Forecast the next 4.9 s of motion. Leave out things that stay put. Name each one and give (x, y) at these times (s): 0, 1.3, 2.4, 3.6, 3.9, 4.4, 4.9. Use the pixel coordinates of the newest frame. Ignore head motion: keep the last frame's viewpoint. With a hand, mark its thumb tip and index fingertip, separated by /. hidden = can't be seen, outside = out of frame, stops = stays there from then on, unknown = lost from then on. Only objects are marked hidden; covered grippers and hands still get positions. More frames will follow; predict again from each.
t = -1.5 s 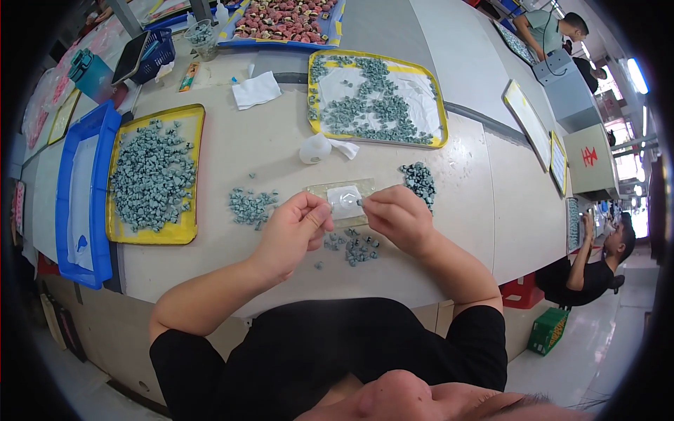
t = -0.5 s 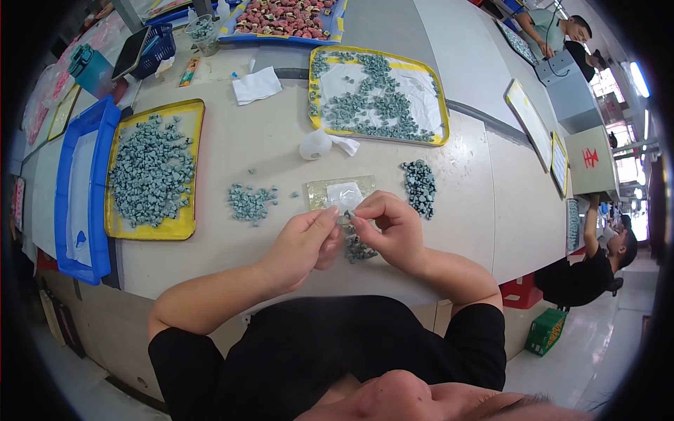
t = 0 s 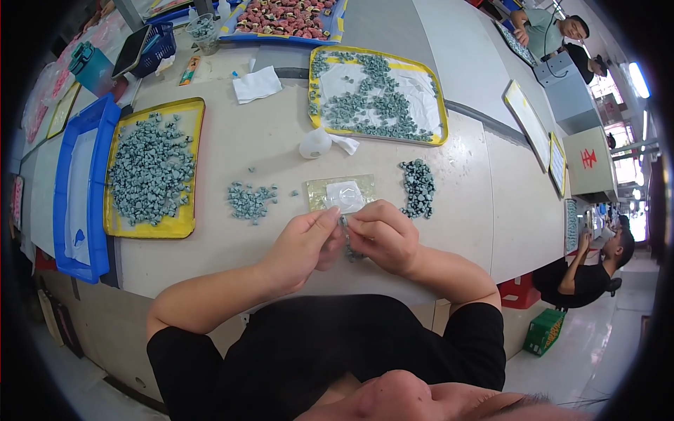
small teal and black plastic part: hidden hidden (401, 172) (398, 184) (397, 201) (381, 234) (373, 263)
left hand: (334, 208)/(333, 235) (416, 224)/(420, 235) (310, 180)/(319, 185) (277, 260)/(297, 239) (268, 293)/(289, 270) (176, 353)/(155, 334) (235, 356)/(229, 321)
right hand: (350, 230)/(356, 225) (477, 176)/(472, 163) (401, 175)/(401, 168) (399, 189)/(401, 180) (398, 205)/(400, 196) (382, 237)/(384, 228) (373, 267)/(376, 257)

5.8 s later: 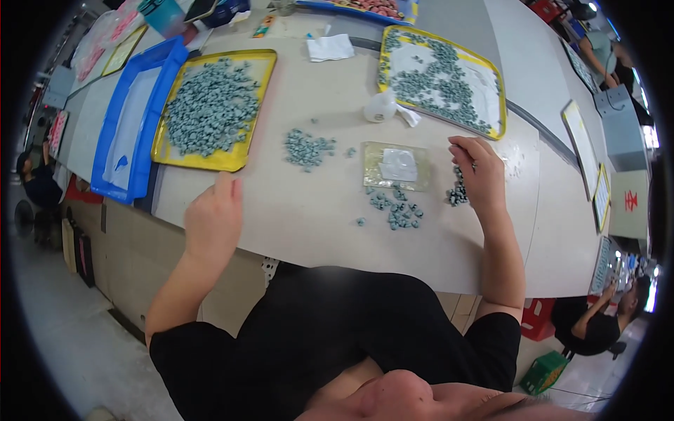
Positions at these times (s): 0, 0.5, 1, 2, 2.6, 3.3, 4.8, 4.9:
small teal and black plastic part: hidden hidden (442, 129) (435, 119) (444, 115) (436, 126) (414, 134) (423, 132)
left hand: (232, 185)/(227, 191) (398, 94)/(403, 92) (368, 74)/(378, 82) (401, 114)/(406, 112) (403, 107)/(402, 115) (415, 109)/(402, 135) (408, 119)/(399, 146) (415, 117)/(405, 145)
right hand: (457, 149)/(456, 139) (482, 127)/(481, 120) (447, 134)/(447, 129) (448, 136)/(443, 116) (452, 129)/(451, 114) (445, 128)/(442, 135) (418, 145)/(420, 130) (438, 133)/(439, 117)

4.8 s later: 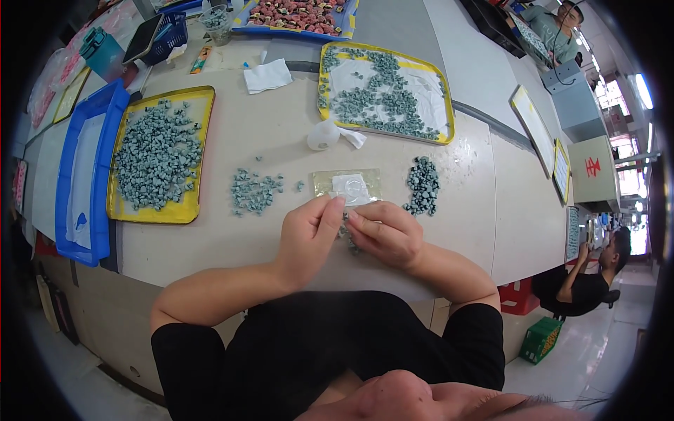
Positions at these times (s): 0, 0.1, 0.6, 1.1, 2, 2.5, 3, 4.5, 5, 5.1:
small teal and black plastic part: hidden hidden hidden (409, 181) (349, 214) (295, 244) (311, 221) (343, 201) (324, 209) (324, 209)
left hand: (337, 201)/(333, 228) (344, 197)/(338, 226) (340, 208)/(347, 211) (318, 184)/(333, 189) (332, 218)/(342, 211) (283, 247)/(294, 240) (272, 225)/(278, 231) (316, 200)/(319, 213) stops
right hand: (352, 224)/(350, 214) (372, 207)/(370, 194) (420, 178)/(415, 173) (417, 187)/(413, 178) (359, 218)/(357, 208) (308, 251)/(296, 243) (327, 231)/(314, 222) (348, 206)/(349, 205) (337, 223)/(331, 205) (338, 223)/(331, 207)

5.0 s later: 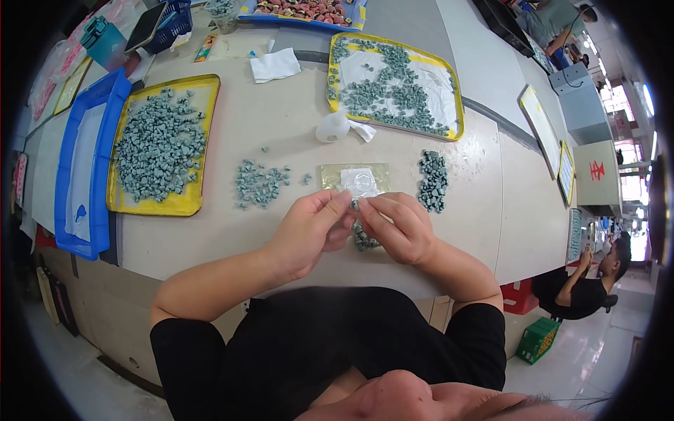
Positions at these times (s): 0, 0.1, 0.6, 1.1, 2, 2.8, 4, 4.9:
small teal and black plastic part: (355, 205) (355, 205) (356, 214) (366, 218) hidden hidden hidden hidden
small teal and black plastic part: hidden hidden hidden hidden (431, 166) hidden (392, 183) (363, 208)
left hand: (345, 193)/(349, 211) (345, 195)/(349, 213) (345, 205)/(346, 218) (360, 211)/(355, 217) (341, 185)/(350, 177) (349, 180)/(357, 178) (348, 184)/(351, 195) (353, 188)/(342, 228)
right hand: (367, 221)/(365, 202) (368, 221)/(365, 204) (360, 223)/(360, 215) (366, 221)/(371, 216) (433, 169)/(433, 159) (415, 192)/(409, 182) (398, 188)/(398, 189) (371, 220)/(374, 209)

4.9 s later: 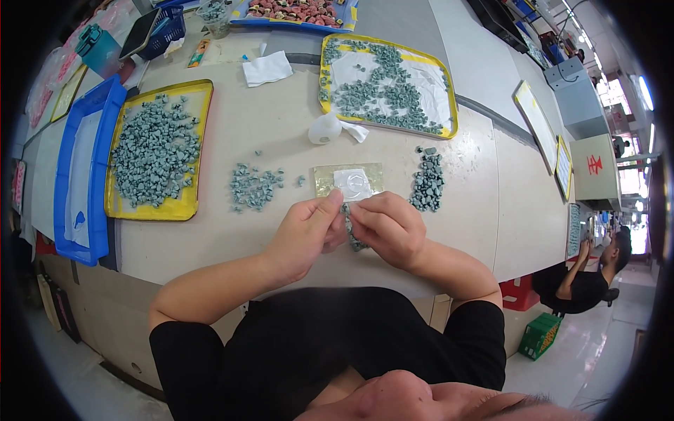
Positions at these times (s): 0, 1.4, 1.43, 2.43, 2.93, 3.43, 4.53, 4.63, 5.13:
small teal and black plastic part: (347, 208) (364, 210) (364, 210) hidden hidden hidden hidden hidden hidden
small teal and black plastic part: hidden hidden hidden (428, 152) (408, 161) (381, 173) (356, 190) (353, 193) (350, 200)
left hand: (335, 189)/(326, 229) (358, 216)/(362, 228) (358, 217)/(362, 228) (351, 189)/(356, 168) (328, 170)/(341, 175) (331, 171)/(340, 172) (336, 189)/(339, 203) (336, 190)/(339, 205) (341, 198)/(339, 208)
right hand: (355, 220)/(357, 210) (368, 216)/(369, 204) (367, 216)/(369, 205) (430, 154)/(428, 143) (409, 186)/(397, 172) (397, 188)/(390, 173) (365, 198)/(365, 189) (361, 203)/(361, 193) (358, 207)/(359, 202)

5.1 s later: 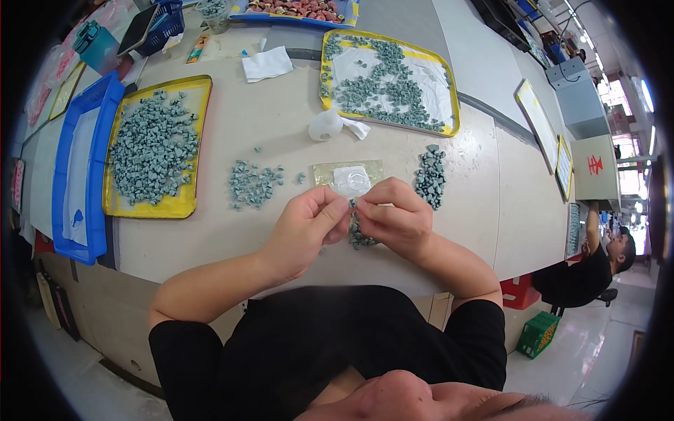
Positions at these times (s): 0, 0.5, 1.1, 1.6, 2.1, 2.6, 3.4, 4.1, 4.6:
small teal and black plastic part: hidden hidden hidden hidden (399, 165) (389, 169) (372, 178) (387, 174) (372, 194)
left hand: (343, 200)/(341, 211) (349, 204)/(346, 214) (351, 201)/(348, 207) (356, 209)/(350, 210) (337, 187)/(340, 167) (312, 163)/(323, 170) (322, 167)/(336, 176) (339, 178)/(348, 169) (347, 183)/(350, 204)
right hand: (361, 210)/(363, 205) (374, 211)/(372, 205) (426, 153)/(426, 145) (431, 152)/(430, 145) (402, 168)/(406, 162) (402, 199)/(394, 185) (394, 195)/(380, 179) (396, 174)/(392, 178) (379, 201)/(380, 193)

